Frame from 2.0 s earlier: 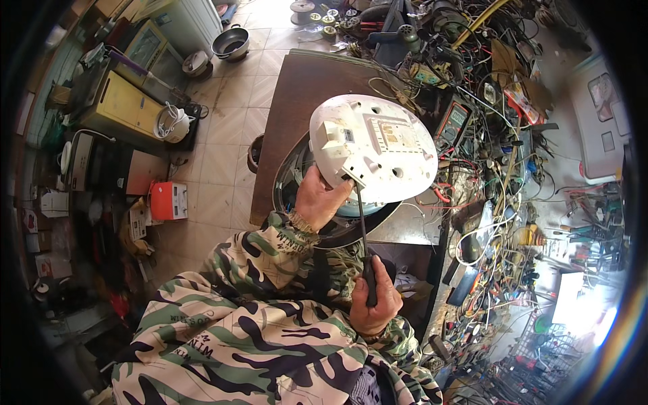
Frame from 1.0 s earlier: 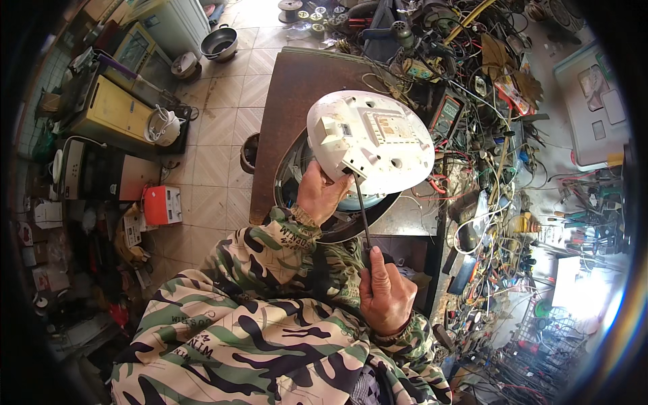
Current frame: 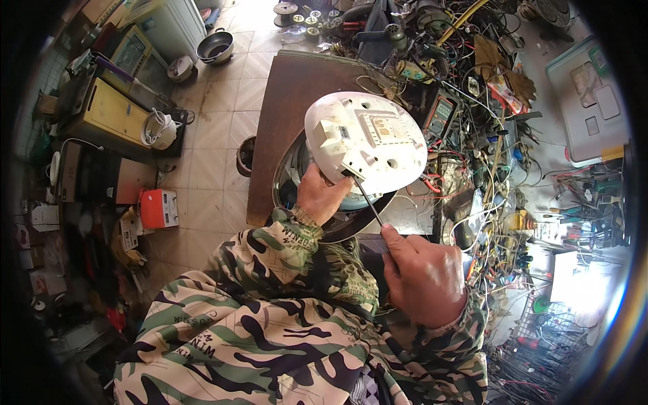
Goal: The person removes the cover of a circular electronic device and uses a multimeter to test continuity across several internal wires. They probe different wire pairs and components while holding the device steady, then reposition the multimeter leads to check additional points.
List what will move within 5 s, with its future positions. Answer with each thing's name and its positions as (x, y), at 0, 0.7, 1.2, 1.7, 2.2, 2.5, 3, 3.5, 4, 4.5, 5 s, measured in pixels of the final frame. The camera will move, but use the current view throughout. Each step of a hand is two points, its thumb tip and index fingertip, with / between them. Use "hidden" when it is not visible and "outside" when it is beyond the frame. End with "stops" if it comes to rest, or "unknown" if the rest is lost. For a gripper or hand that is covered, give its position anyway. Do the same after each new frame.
white plastic cooker base cover: (367, 142) (366, 142) (371, 136) (380, 118) (314, 59) (283, 43) (305, 72) (326, 76) stops
black-handled screwdriver: (379, 221) (429, 195) (450, 168) (430, 161) (430, 149) (430, 177) (423, 221) (406, 199) (405, 181) stops
black power socket with red and yellow wires: hidden hidden hidden (347, 166) (347, 166) (347, 166) (347, 166) (347, 166) (365, 179) (374, 182) (380, 177)
left hand: (349, 178)/(336, 167) (341, 171)/(330, 159) (353, 149)/(334, 147) (369, 118)/(367, 115) (304, 24)/(299, 24) (311, 14)/(300, 19) (344, 108)/(336, 99) (347, 115)/(338, 110) (370, 185)/(362, 181) (374, 193)/(366, 186) (375, 180)/(376, 180)
right hand: (392, 259)/(390, 232) (454, 219)/(441, 206) (455, 182)/(445, 174) (434, 158)/(424, 148) (424, 165)/(419, 161) (424, 192)/(420, 190) (415, 236)/(414, 234) (402, 213)/(403, 207) (389, 185)/(378, 181) (379, 172)/(379, 180) (390, 158)/(380, 166)

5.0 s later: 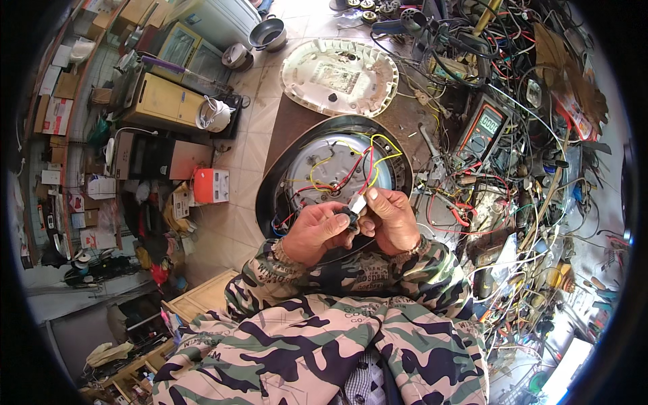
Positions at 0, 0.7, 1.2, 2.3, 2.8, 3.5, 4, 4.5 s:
black power socket with red and yellow wires: (350, 215) (350, 209) (349, 211) (349, 204) (349, 208) (385, 229) (407, 220) (411, 217)
left hand: (345, 217)/(355, 213) (350, 215)/(352, 209) (355, 219)/(345, 205) (335, 200)/(350, 207) (329, 195)/(351, 214) (370, 264)/(372, 238) (280, 224)/(276, 213) (264, 208)/(260, 197)
right hand: (369, 193)/(358, 200) (361, 194)/(356, 205) (364, 196)/(359, 201) (369, 189)/(364, 194) (366, 193)/(363, 197) (390, 219)/(387, 218) (425, 214)/(411, 212) (429, 220)/(415, 216)

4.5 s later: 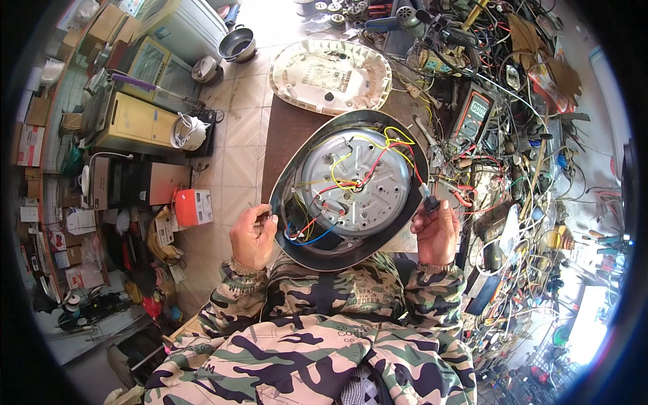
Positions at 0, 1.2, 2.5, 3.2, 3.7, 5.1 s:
black power socket with red and yellow wires: (430, 202) (418, 203) (421, 202) (387, 207) (342, 201) (361, 201)
left hand: (274, 219)/(268, 207) (332, 186)/(339, 168) (291, 213)/(289, 207) (326, 231)/(325, 213) (348, 211)/(350, 198) (363, 217)/(364, 202)
right hand: (447, 202)/(432, 201) (436, 205)/(421, 212) (439, 203)/(422, 204) (390, 210)/(390, 201) (399, 223)/(396, 220) (457, 130)/(465, 134)

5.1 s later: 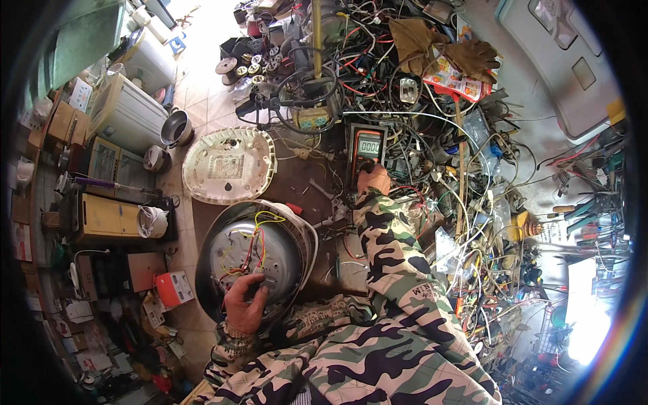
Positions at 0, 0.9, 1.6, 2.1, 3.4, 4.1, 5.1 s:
black power socket with red and yellow wires: (257, 277) (259, 280) (259, 281) (257, 286) (277, 285) (283, 288) (290, 272)
left hand: (263, 289)/(260, 277) (266, 290)/(263, 277) (267, 290)/(263, 278) (264, 290)/(262, 278) (292, 300)/(284, 278) (290, 293)/(291, 285) (305, 286)/(297, 256)
right hand: (362, 170)/(374, 170) (370, 177)/(370, 176) (370, 177)/(368, 174) (346, 268)/(349, 265) (349, 292)/(353, 285) (362, 248)/(373, 237) (365, 295)/(376, 272)

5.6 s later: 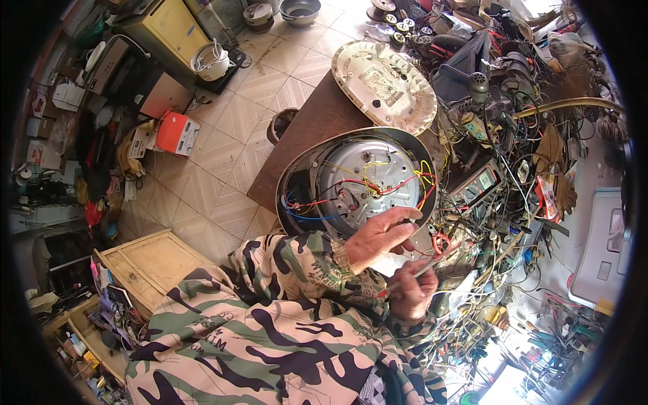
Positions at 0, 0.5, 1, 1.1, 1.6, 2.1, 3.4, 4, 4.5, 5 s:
black power socket with red and yellow wires: (407, 223) (392, 225) (375, 216) (374, 214) (391, 220) (383, 221) (400, 222) (383, 219) (367, 218) (359, 213)
red and black multimeter probes: (410, 277) (425, 269) (421, 265) (424, 255) (415, 266) (418, 256) (432, 256) (439, 246) (415, 217) (397, 200)
left hand: (410, 229)/(419, 216) (390, 236)/(397, 212) (372, 227)/(375, 208) (372, 225)/(375, 207) (391, 234)/(394, 209) (384, 233)/(383, 214) (394, 231)/(402, 211) (389, 232)/(389, 213) (370, 227)/(369, 215) (365, 221)/(356, 207)
right hand: (406, 274)/(408, 272) (451, 258)/(427, 261) (433, 253)/(419, 253) (434, 251)/(423, 247) (403, 269)/(397, 264) (419, 251)/(408, 248) (425, 251)/(422, 243) (430, 237)/(429, 233) (402, 216)/(399, 205) (384, 198)/(381, 192)

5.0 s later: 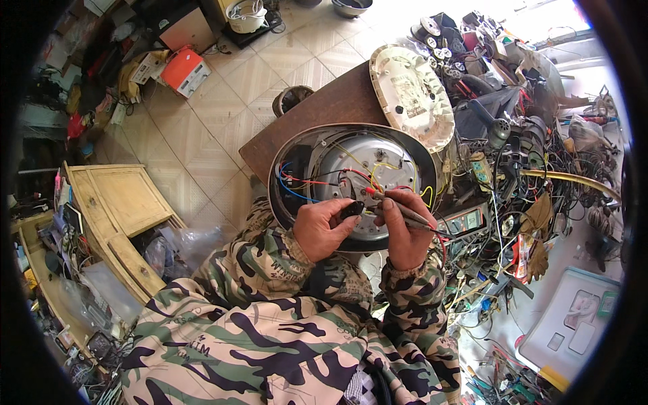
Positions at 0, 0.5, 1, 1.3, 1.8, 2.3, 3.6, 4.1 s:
black power socket with red and yellow wires: (352, 210) (355, 214) (360, 212) (361, 211) (360, 212) (360, 212) (370, 205) (370, 193)
red and black multimeter probes: (400, 209) (388, 202) (381, 189) (380, 186) (381, 184) (382, 185) (387, 266) (349, 266)
left hand: (357, 220)/(351, 202) (362, 223)/(354, 210) (367, 220)/(359, 209) (368, 220)/(360, 209) (367, 219)/(359, 211) (367, 220)/(359, 210) (361, 217)/(377, 201) (372, 197)/(368, 192)
right hand: (389, 202)/(386, 195) (368, 197)/(372, 192) (364, 185)/(370, 180) (365, 182)/(369, 179) (367, 183)/(370, 180) (367, 183)/(370, 180) (389, 255)/(388, 248) (350, 251)/(358, 245)

